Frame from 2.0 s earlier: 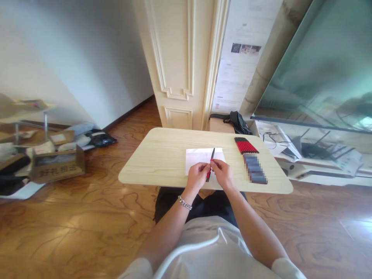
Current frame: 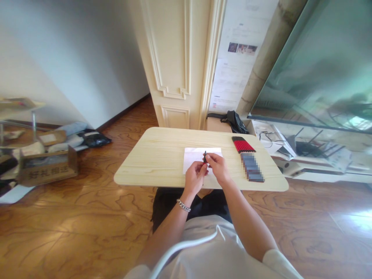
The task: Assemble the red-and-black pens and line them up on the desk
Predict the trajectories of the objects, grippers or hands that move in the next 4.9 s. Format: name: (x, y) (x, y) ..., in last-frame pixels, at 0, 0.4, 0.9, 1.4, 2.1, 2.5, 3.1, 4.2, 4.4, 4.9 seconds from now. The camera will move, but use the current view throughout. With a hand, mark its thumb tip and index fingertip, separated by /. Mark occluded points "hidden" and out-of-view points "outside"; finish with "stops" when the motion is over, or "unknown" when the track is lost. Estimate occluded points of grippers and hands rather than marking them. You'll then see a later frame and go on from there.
red pen barrel: (205, 164) (206, 166) (207, 167) (206, 167) (207, 168) (206, 168) (206, 169) (199, 181) stops
black pen tip section: (205, 156) (207, 161) (208, 160) (208, 161) (209, 162) (208, 162) (208, 162) (206, 164) (202, 163) (201, 161)
right hand: (207, 155)/(203, 156) (209, 154)/(205, 158) (211, 156)/(205, 157) (210, 157)/(206, 158) (208, 160)/(208, 158) (209, 159)/(206, 157) (207, 161)/(206, 159) (204, 159)/(206, 158) (200, 161)/(202, 157) (202, 157)/(200, 161)

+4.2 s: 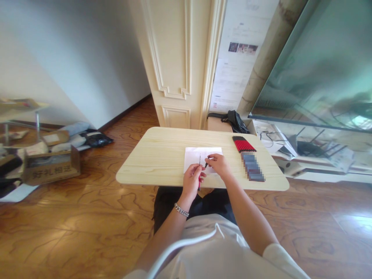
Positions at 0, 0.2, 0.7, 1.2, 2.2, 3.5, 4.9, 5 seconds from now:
red pen barrel: (200, 181) (199, 181) (201, 182) (200, 183) (201, 183) (208, 186) (216, 160) (216, 160)
thin pen ink refill: (200, 159) (199, 159) (201, 160) (204, 161) (207, 159) (208, 162) stops
left hand: (202, 167)/(202, 167) (201, 166)/(201, 167) (203, 168)/(203, 168) (203, 168)/(203, 170) (205, 169)/(204, 168) (211, 172)/(209, 169) (203, 168)/(202, 166) (202, 168)/(201, 166)
right hand: (205, 159)/(207, 158) (200, 160)/(203, 157) (202, 157)/(201, 161) (206, 162)/(209, 164) (207, 159)/(209, 161) (214, 162)/(214, 162) stops

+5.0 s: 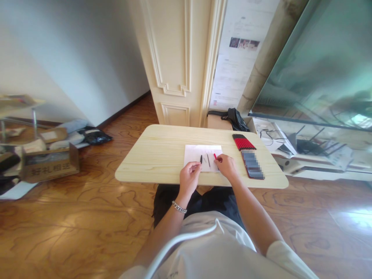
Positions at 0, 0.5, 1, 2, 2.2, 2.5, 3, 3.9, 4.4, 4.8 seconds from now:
red pen barrel: (216, 158) (217, 161) (215, 159) (199, 163) (199, 162) (201, 164) (202, 166) stops
thin pen ink refill: (209, 160) (209, 160) (209, 160) (209, 160) (209, 160) (209, 160) (208, 159) (207, 156) (212, 154) (214, 150)
left hand: (202, 166)/(201, 164) (195, 164)/(195, 162) (196, 165)/(197, 164) (204, 164)/(204, 160) (205, 165)/(205, 161) (205, 165)/(207, 162) stops
right hand: (216, 160)/(216, 160) (225, 156)/(222, 159) (214, 158)/(218, 162) (214, 157)/(213, 158) (211, 160)/(210, 161) (212, 158)/(210, 159) (207, 158)/(205, 157) (208, 157)/(209, 159) (210, 152)/(209, 152) (216, 147)/(215, 147)

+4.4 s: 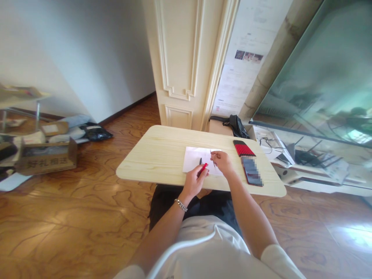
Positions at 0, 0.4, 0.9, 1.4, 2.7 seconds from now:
right hand: (211, 155)/(209, 156) (218, 151)/(217, 151) (209, 161)/(209, 163) (209, 164)/(208, 165) (217, 152)/(216, 151)

